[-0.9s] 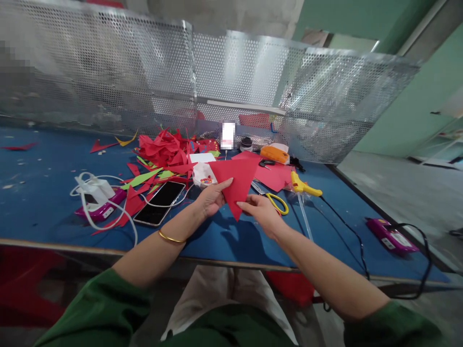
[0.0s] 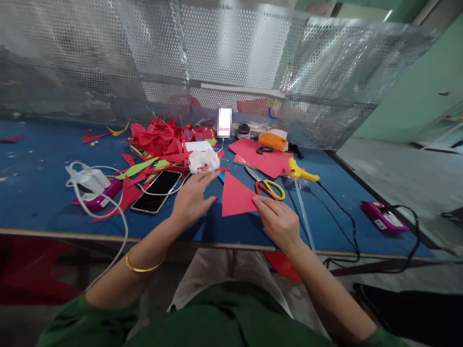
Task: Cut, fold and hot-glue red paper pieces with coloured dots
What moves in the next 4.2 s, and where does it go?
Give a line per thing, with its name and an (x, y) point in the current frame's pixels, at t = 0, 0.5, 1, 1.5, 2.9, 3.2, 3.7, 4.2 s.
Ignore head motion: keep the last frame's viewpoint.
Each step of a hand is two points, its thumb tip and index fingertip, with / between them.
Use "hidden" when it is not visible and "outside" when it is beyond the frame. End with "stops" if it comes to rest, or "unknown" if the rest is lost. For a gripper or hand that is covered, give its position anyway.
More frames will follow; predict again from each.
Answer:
folded red paper triangle: (236, 198) (235, 214) (230, 211) stops
left hand: (215, 196)/(220, 173) (221, 221)/(226, 224) (221, 217)/(221, 221) (220, 212)/(218, 217) (231, 221)/(226, 205) (233, 222)/(226, 207) (231, 221)/(228, 209) (230, 219)/(227, 208)
right hand: (261, 208)/(253, 200) (249, 226)/(245, 213) (241, 214)/(239, 213) (239, 207)/(239, 210) (238, 206)/(240, 204) (238, 206)/(240, 204) (240, 209)/(247, 205) (237, 210)/(250, 205)

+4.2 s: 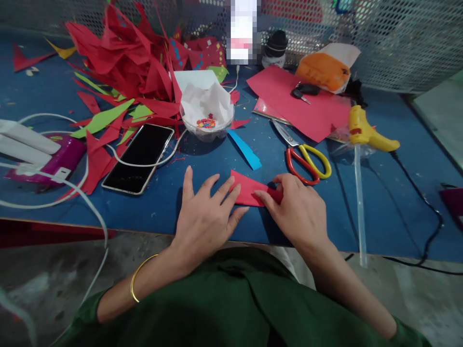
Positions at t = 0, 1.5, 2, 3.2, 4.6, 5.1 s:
folded red paper triangle: (249, 191) (259, 193) (258, 194) (272, 101) (298, 119) (299, 122)
left hand: (246, 208)/(242, 188) (229, 200)/(243, 189) (234, 198)/(243, 189) (280, 87)/(262, 105) (287, 101)/(269, 124) (289, 113)/(270, 140)
right hand: (256, 190)/(274, 184) (229, 245)/(236, 203) (248, 240)/(263, 203) (298, 121)/(283, 99) (298, 121)/(300, 123) (292, 123)/(296, 118)

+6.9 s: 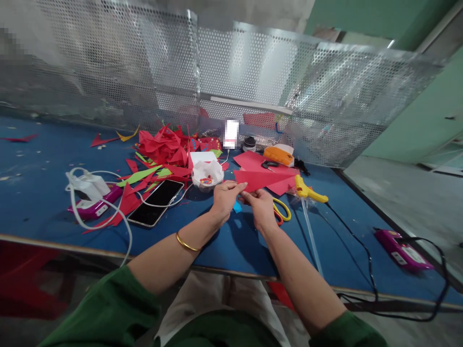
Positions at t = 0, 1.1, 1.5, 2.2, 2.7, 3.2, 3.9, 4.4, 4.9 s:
folded red paper triangle: (258, 180) (261, 180) (263, 180) (260, 178) (255, 173) (258, 177) (260, 180) (252, 188) (258, 174)
left hand: (250, 181)/(244, 192) (251, 182)/(242, 193) (256, 185)/(249, 197) (253, 185)/(246, 197) (248, 177)/(241, 190) (254, 183)/(245, 196) (254, 184)/(247, 196) (246, 177)/(243, 182) (238, 169)/(242, 178)
right hand: (238, 189)/(244, 194) (248, 185)/(257, 190) (250, 186)/(257, 190) (275, 176)/(284, 186) (298, 174)/(288, 180) (285, 174)/(290, 184) (265, 178)/(267, 181) (256, 184)/(259, 185) (266, 176)/(272, 184)

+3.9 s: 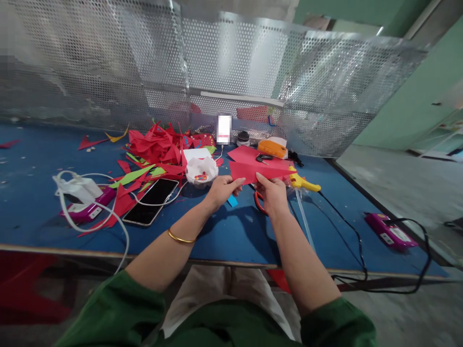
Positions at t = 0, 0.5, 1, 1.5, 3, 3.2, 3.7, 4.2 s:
folded red paper triangle: (253, 173) (246, 182) (251, 168) (225, 166) (218, 163) (220, 163) stops
red and yellow handled scissors: (260, 200) (260, 200) (260, 200) (257, 196) (251, 217) (245, 212) (240, 206) (242, 206)
left hand: (248, 177)/(241, 189) (239, 171)/(237, 176) (230, 164)/(235, 172) (229, 170)/(229, 171) (225, 168)/(223, 169) (228, 170)/(226, 172) (231, 172)/(230, 174) (232, 172)/(231, 174)
right hand: (258, 171)/(260, 174) (249, 178)/(252, 178) (259, 170)/(265, 177) (264, 202)/(263, 194) (244, 231)/(252, 210) (238, 218)/(245, 203) (238, 211)/(243, 200) (239, 210)/(243, 200)

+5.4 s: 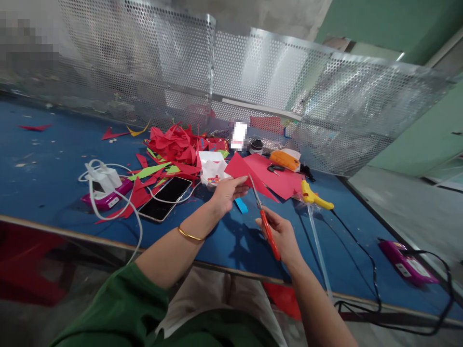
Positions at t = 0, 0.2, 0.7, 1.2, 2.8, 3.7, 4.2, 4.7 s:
folded red paper triangle: (243, 171) (244, 172) (246, 173) (247, 176) (250, 191) stops
red and yellow handled scissors: (263, 216) (265, 217) (265, 215) (265, 213) (274, 219) stops
left hand: (249, 177)/(246, 178) (249, 177)/(246, 178) (251, 180)/(248, 182) (252, 180)/(248, 183) (251, 189)/(248, 185) (250, 183)/(248, 181) stops
right hand: (253, 219)/(252, 210) (255, 219)/(253, 209) (252, 220)/(254, 207) (251, 214)/(250, 211) (260, 227)/(261, 213) unknown

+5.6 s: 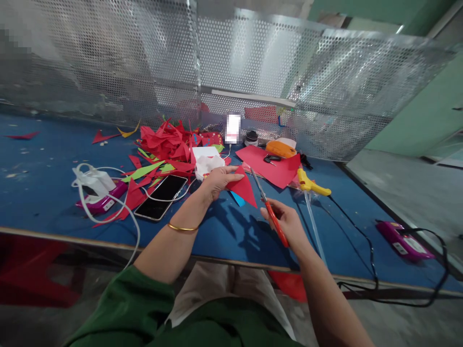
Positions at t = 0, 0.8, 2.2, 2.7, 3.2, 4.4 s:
folded red paper triangle: (242, 186) (244, 189) (222, 164) (236, 174) (231, 169) (245, 200)
left hand: (245, 176)/(246, 170) (248, 180)/(249, 175) (218, 154)/(218, 156) (232, 160)/(233, 162) (227, 152)/(230, 152) (246, 186)/(244, 186)

